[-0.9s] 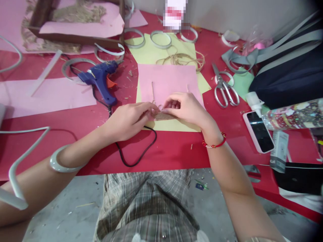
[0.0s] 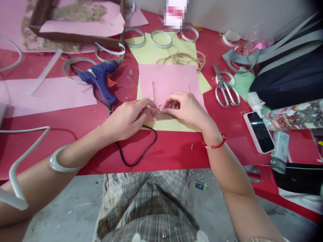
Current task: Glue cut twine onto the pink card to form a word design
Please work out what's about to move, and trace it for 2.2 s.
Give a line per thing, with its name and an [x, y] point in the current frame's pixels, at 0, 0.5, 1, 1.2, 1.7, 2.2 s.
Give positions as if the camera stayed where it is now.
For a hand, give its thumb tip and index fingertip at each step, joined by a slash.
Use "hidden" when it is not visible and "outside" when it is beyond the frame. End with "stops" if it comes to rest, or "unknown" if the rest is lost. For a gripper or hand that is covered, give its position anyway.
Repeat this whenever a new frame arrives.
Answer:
right hand: [159, 110]/[163, 110] [160, 110]/[164, 110] [160, 109]/[165, 110] [160, 110]/[165, 110] [160, 110]/[164, 110] [170, 93]/[174, 96]

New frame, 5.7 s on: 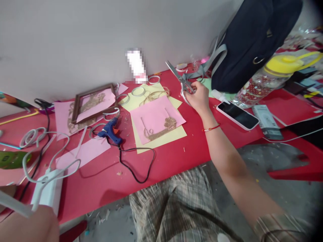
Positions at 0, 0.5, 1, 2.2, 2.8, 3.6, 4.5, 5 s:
silver scissors: [184, 82] [179, 87] [177, 88] [165, 103] [180, 105] stops
blue hot glue gun: [110, 131] [110, 131] [110, 131] [110, 131] [110, 131] [135, 108] [164, 124] [163, 125]
short twine piece: hidden hidden hidden [150, 126] [124, 98] hidden [137, 122] [137, 124]
right hand: [181, 90]/[188, 90] [179, 93]/[184, 93] [177, 94]/[182, 94] [159, 108]/[166, 107] [145, 118]/[146, 115] [130, 121]/[134, 124] [161, 129]/[166, 137] [161, 130]/[167, 137]

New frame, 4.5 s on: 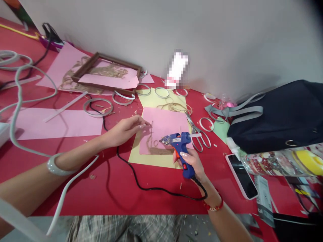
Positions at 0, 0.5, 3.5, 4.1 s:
blue hot glue gun: [182, 148] [180, 148] [180, 157] [120, 123]
short twine piece: [150, 125] [149, 127] [133, 107] [151, 127]
left hand: [147, 125]/[144, 128] [148, 126]/[145, 128] [135, 107]/[130, 110] [143, 124]/[142, 125]
right hand: [176, 152]/[174, 162] [175, 154]/[175, 164] [167, 170]/[167, 164] [147, 128]/[148, 134]

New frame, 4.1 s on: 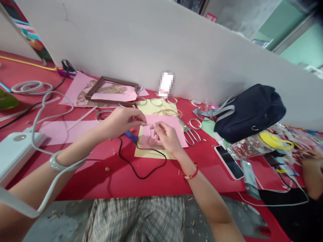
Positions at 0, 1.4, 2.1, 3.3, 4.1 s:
short twine piece: [150, 125] [159, 141] [161, 143] [161, 143] hidden
left hand: [145, 122]/[144, 124] [157, 145]/[160, 139] [157, 145]/[159, 140] [157, 146]/[160, 142] [164, 149]/[161, 152]
right hand: [147, 125]/[148, 131] [159, 143]/[157, 145] [161, 143]/[165, 146] [162, 144]/[166, 145] [158, 147]/[167, 144]

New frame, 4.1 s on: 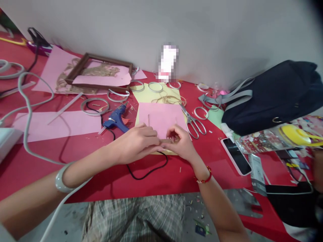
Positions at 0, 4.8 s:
left hand: [163, 148]/[159, 149] [211, 28]/[193, 42]

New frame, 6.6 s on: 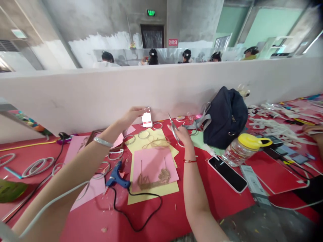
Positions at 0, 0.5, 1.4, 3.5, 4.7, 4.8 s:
silver scissors: [174, 129] [181, 142] [181, 142] [154, 162] [150, 166] [151, 166]
blue hot glue gun: [118, 177] [118, 177] [175, 184] [167, 176] stops
cut twine strand: [150, 110] [129, 137] [141, 186] [142, 147] [146, 152] [146, 152]
left hand: [150, 109]/[150, 113] [133, 139]/[130, 143] [141, 188]/[139, 192] [136, 150]/[141, 152] [142, 154]/[144, 158] [143, 154]/[145, 157]
right hand: [169, 127]/[172, 135] [145, 150]/[151, 148] [173, 199]/[175, 191] [154, 163]/[157, 170] [155, 161]/[157, 179] [155, 161]/[157, 178]

